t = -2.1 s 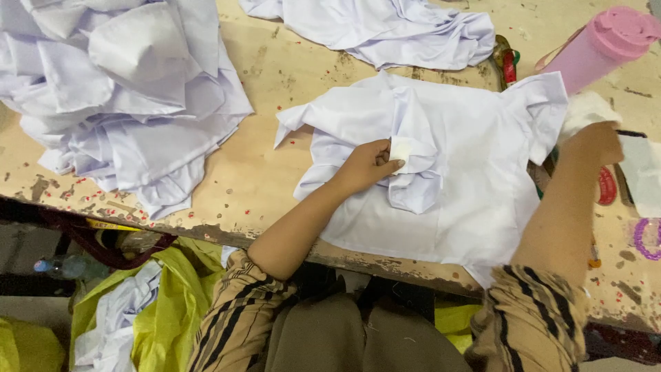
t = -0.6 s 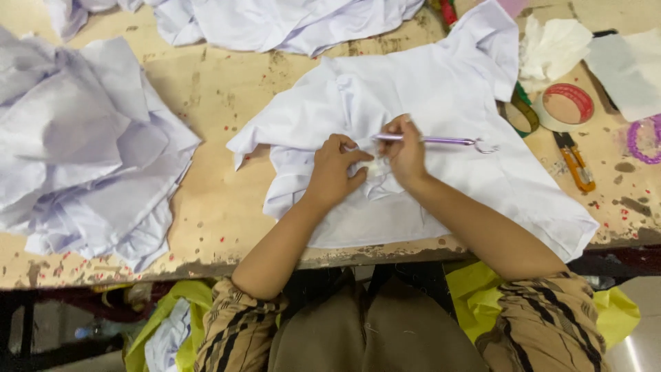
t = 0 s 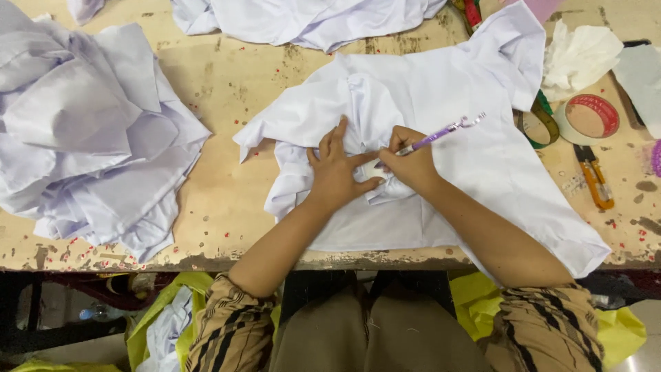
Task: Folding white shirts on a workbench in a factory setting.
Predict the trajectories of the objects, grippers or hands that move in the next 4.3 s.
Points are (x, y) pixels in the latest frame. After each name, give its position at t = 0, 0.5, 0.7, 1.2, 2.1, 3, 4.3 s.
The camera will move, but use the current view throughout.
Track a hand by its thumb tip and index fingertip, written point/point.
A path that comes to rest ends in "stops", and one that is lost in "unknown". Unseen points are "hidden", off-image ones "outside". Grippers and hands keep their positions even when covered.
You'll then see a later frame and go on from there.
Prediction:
white shirt: (413, 150) (413, 150) (413, 150) (413, 150) (413, 150) (393, 143) (347, 16)
purple pen: (436, 135) (417, 136) (417, 137) (420, 135) (432, 129) (538, 91) (545, 113)
left hand: (378, 182)/(374, 158) (375, 181)/(372, 153) (375, 180)/(372, 152) (374, 180)/(371, 152) (376, 182)/(372, 153) (243, 109)/(232, 93) (134, 70)/(120, 56)
right hand: (381, 153)/(392, 157) (379, 156)/(389, 157) (380, 153)/(389, 157) (385, 151)/(394, 155) (390, 138)/(403, 143) (556, 114)/(574, 91) (542, 33)/outside

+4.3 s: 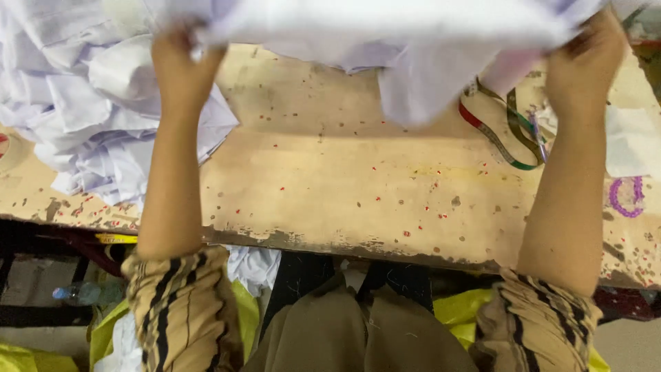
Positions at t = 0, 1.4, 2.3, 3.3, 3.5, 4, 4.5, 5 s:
white shirt: (387, 36) (354, 153) (372, 115) (322, 140) (319, 139) (304, 135) (310, 144) outside
left hand: (219, 43)/(212, 31) (266, 226)/(272, 199) (238, 94)/(217, 62) (231, 149)/(231, 141) (251, 139)/(257, 145) (274, 158)/(252, 138) (279, 160)/(252, 136) outside
right hand: (539, 62)/(530, 35) (494, 191)/(488, 183) (514, 100)/(556, 67) (395, 124)/(434, 108) (359, 101)/(381, 61) (290, 196)/(282, 170) (335, 145)/(359, 114) outside

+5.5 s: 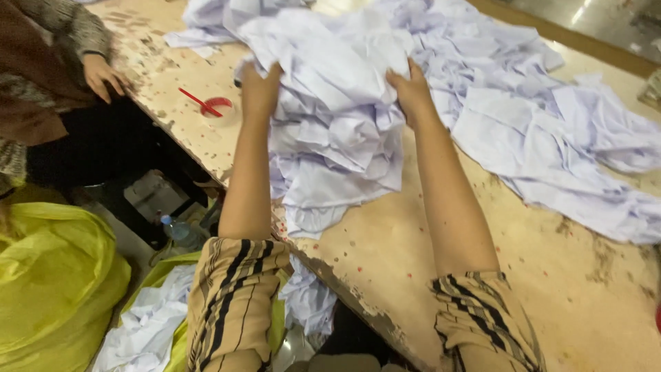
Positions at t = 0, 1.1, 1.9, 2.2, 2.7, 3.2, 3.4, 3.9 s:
white shirt: (547, 160) (538, 149) (514, 259) (570, 304) (492, 347) (528, 328) (506, 293) (516, 330)
left hand: (278, 63)/(255, 62) (439, 197)/(438, 191) (443, 212)/(457, 194) (480, 350)/(474, 323) (478, 254)/(464, 212) (492, 166)/(499, 152) (449, 81)/(466, 61) (460, 199)/(471, 168)
right hand: (388, 74)/(405, 57) (495, 168)/(503, 149) (585, 314)/(584, 280) (628, 287)/(614, 242) (537, 354)/(522, 334) (638, 292)/outside (513, 337)/(514, 304) outside

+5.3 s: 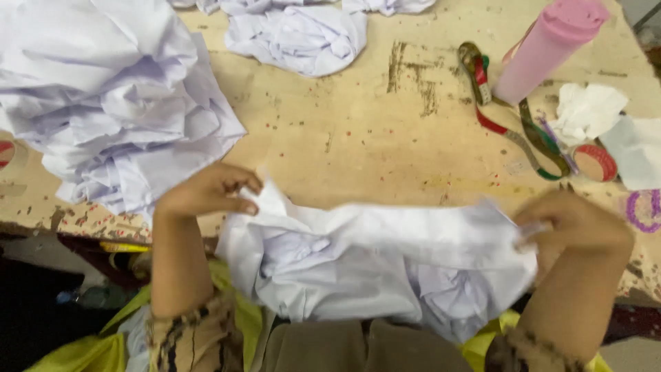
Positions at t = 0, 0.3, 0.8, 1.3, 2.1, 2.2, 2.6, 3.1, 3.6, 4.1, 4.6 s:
white shirt: (377, 258) (381, 156) (378, 202) (377, 199) (386, 196) (384, 197) (380, 198) (385, 194) (385, 198) (383, 202) (368, 172)
left hand: (257, 211)/(257, 204) (215, 29)/(219, 23) (260, 139)/(253, 132) (258, 121)/(258, 122) (267, 127)/(265, 130) (265, 127)/(265, 127) (264, 125)/(266, 125) (262, 121)/(252, 116) (265, 133)/(259, 128) (342, 115)/(341, 125) (287, 26)/(277, 19)
right hand: (527, 249)/(513, 229) (622, 47)/(631, 27) (512, 154)/(515, 143) (518, 149)/(520, 146) (533, 150)/(549, 141) (532, 149)/(545, 139) (532, 148)/(553, 139) (528, 148)/(535, 132) (536, 148)/(552, 152) (447, 118)/(448, 102) (340, 215)/(365, 135)

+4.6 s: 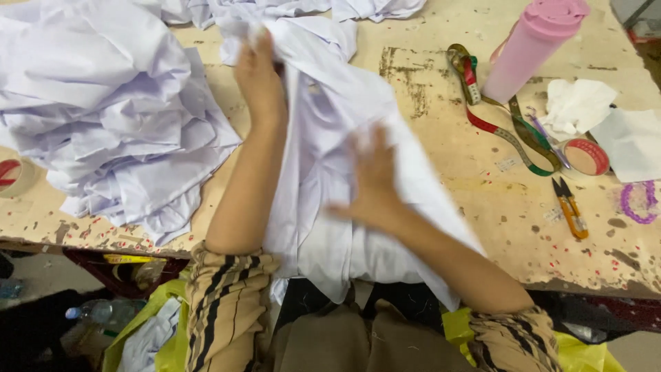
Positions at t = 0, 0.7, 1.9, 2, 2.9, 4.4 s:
white shirt: (351, 170) (362, 105) (349, 143) (351, 141) (354, 132) (374, 125)
left hand: (266, 37)/(258, 31) (333, 118)/(339, 115) (314, 140)/(309, 132) (314, 140)/(308, 134) (322, 148)/(316, 136) (240, 119)/(245, 103)
right hand: (327, 213)/(346, 135) (411, 160)/(398, 152) (417, 165)/(430, 138) (409, 165)/(423, 144) (415, 153)/(437, 124) unknown

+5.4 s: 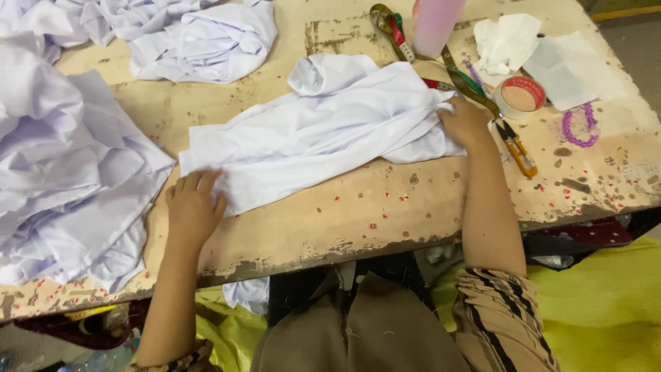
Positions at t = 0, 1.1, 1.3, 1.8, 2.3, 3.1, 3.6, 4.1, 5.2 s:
white shirt: (330, 129) (329, 141) (324, 141) (325, 137) (332, 132) (327, 143) (327, 160) (263, 115) (314, 167)
left hand: (221, 198)/(223, 177) (218, 203)/(226, 187) (180, 193)/(182, 182) (232, 201)/(227, 196) (209, 175)/(208, 168) (199, 173)/(193, 168) (203, 232)/(206, 236) (147, 209)/(146, 201) (234, 212)/(234, 204)
right hand: (444, 112)/(444, 105) (453, 117)/(448, 114) (454, 118)/(452, 119) (451, 118)/(445, 115) (473, 102)/(468, 100) (445, 110)/(449, 102) (486, 164)/(470, 166) outside (390, 148)/(401, 121)

